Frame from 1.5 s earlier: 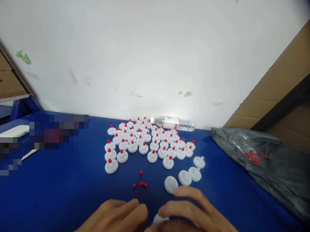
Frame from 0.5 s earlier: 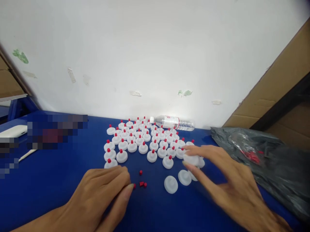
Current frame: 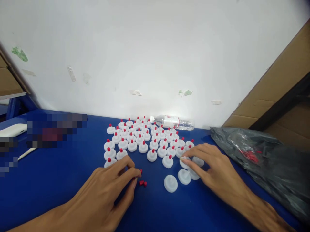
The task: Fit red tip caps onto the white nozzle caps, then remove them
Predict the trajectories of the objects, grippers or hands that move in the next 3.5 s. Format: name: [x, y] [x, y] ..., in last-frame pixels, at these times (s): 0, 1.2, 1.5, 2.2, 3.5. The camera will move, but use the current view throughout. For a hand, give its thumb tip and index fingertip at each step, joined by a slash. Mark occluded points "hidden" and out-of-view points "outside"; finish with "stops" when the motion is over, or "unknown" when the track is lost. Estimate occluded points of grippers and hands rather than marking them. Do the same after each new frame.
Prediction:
white nozzle cap: hidden [158, 228] [156, 218] [188, 151] [190, 154]
white nozzle cap: [190, 144] [190, 144] [190, 144] [190, 144] [169, 195]
left hand: [130, 179]/[143, 176] [147, 225]/[146, 211] [142, 219]/[139, 225] [135, 177]/[144, 178] [133, 205]/[134, 222]

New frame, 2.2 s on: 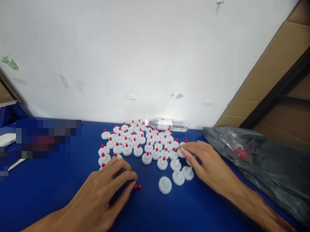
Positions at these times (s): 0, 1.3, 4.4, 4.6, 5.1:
white nozzle cap: [184, 144] [161, 197] hidden hidden hidden
white nozzle cap: [173, 155] [173, 155] [187, 149] [177, 153] [172, 156]
left hand: [129, 182]/[138, 181] [126, 209]/[127, 227] [110, 188]/[102, 209] [120, 203]/[117, 219] [134, 194]/[133, 199]
right hand: [183, 153]/[177, 151] [170, 213]/[157, 207] [187, 153]/[183, 148] [182, 157]/[172, 148] [185, 151]/[174, 144]

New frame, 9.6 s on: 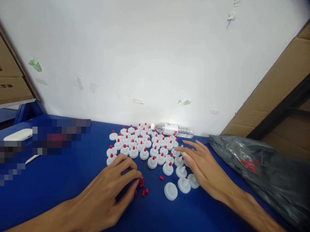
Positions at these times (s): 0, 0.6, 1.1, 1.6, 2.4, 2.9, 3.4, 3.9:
white nozzle cap: [168, 169] [167, 169] [171, 191] [160, 216] [167, 171] stops
white nozzle cap: [170, 159] [170, 159] [170, 159] [170, 159] [170, 159] [172, 184] [166, 190] [171, 159]
red tip cap: [170, 164] [170, 164] [160, 189] hidden hidden hidden hidden hidden
red tip cap: [171, 155] [171, 155] [171, 155] [171, 155] [165, 168] [160, 180] hidden hidden
left hand: [133, 177]/[144, 181] [135, 182]/[150, 179] [141, 196]/[150, 189] [145, 211]/[141, 226] [137, 184]/[151, 183] [140, 190]/[150, 187] [130, 191]/[131, 214] [136, 186]/[145, 192]
right hand: [184, 157]/[173, 149] [175, 179]/[163, 170] [171, 199]/[163, 201] [168, 218]/[156, 209] [178, 165]/[168, 157] [168, 192]/[161, 191] [169, 200]/[161, 203] [175, 167]/[165, 156]

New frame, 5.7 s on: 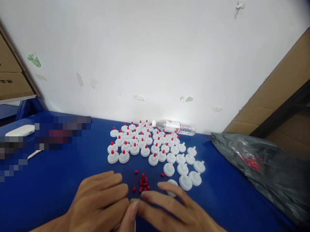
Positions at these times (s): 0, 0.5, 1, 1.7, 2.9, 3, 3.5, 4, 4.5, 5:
white nozzle cap: [134, 216] [156, 221] [170, 182] [157, 181] stops
white nozzle cap: [124, 157] [124, 157] [124, 157] [124, 157] [124, 157] [126, 158] [147, 175] [153, 217] [163, 203] [157, 215]
red tip cap: [124, 152] [124, 152] [124, 152] [124, 152] [124, 152] [125, 153] [131, 173] [144, 217] hidden hidden
left hand: [131, 193]/[117, 225] [144, 216]/[141, 225] [127, 162]/[120, 176] [136, 167]/[129, 178] [125, 152]/[127, 148] [124, 153]/[125, 153] [137, 186]/[138, 186] unknown
right hand: [151, 228]/[138, 220] [159, 216]/[147, 212] [165, 188]/[162, 181] [156, 199]/[150, 185] [147, 222]/[148, 204] [150, 218]/[152, 204] [156, 213]/[153, 192] [153, 219]/[147, 206] [165, 202]/[156, 198] [151, 230]/[154, 212]

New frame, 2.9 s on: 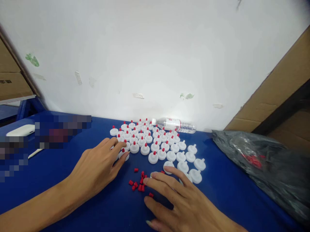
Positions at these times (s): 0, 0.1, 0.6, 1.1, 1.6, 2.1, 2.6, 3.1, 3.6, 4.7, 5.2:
white nozzle cap: [124, 155] [124, 156] [144, 173] [151, 215] [161, 201] [155, 213] [151, 218] stops
white nozzle cap: [113, 155] [113, 155] [113, 155] [113, 155] [113, 155] [113, 155] [113, 154] [148, 203] [157, 213] [164, 205] [164, 206]
red tip cap: [123, 150] [123, 151] [129, 172] [141, 216] hidden hidden hidden hidden hidden hidden hidden
red tip cap: [112, 150] [112, 150] [112, 150] [112, 150] [112, 150] [112, 150] [120, 172] [135, 212] hidden hidden hidden
left hand: [124, 150]/[126, 146] [123, 151]/[124, 151] [135, 184]/[136, 184] unknown
right hand: [146, 220]/[147, 201] [149, 215]/[151, 202] [154, 211]/[152, 190] [151, 217]/[146, 204] [163, 200]/[155, 196] [149, 227]/[153, 209] [155, 222]/[156, 209] outside/[153, 182] [165, 213]/[155, 192] [164, 204]/[164, 201] [176, 167]/[166, 149]

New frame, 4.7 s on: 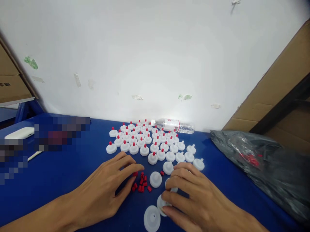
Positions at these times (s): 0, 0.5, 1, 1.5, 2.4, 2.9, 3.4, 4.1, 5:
white nozzle cap: [161, 155] [161, 155] [165, 147] [149, 187] [168, 146] [161, 155] stops
white nozzle cap: [153, 159] [153, 159] [153, 159] [153, 159] [153, 159] [153, 159] [150, 159] [141, 186] [148, 164]
left hand: [132, 174]/[146, 171] [132, 178]/[146, 174] [125, 168]/[136, 162] [127, 182]/[133, 194] [125, 167]/[124, 174] [130, 168]/[130, 175] [127, 162]/[129, 173] [127, 184]/[128, 201] [130, 166]/[129, 174]
right hand: [164, 203]/[164, 201] [175, 167]/[165, 149] [158, 151]/[157, 142] [143, 195]/[143, 194] [163, 150]/[162, 148] [161, 155]/[161, 158] [150, 171]/[146, 163] [140, 190]/[139, 204] [167, 139]/[163, 139]

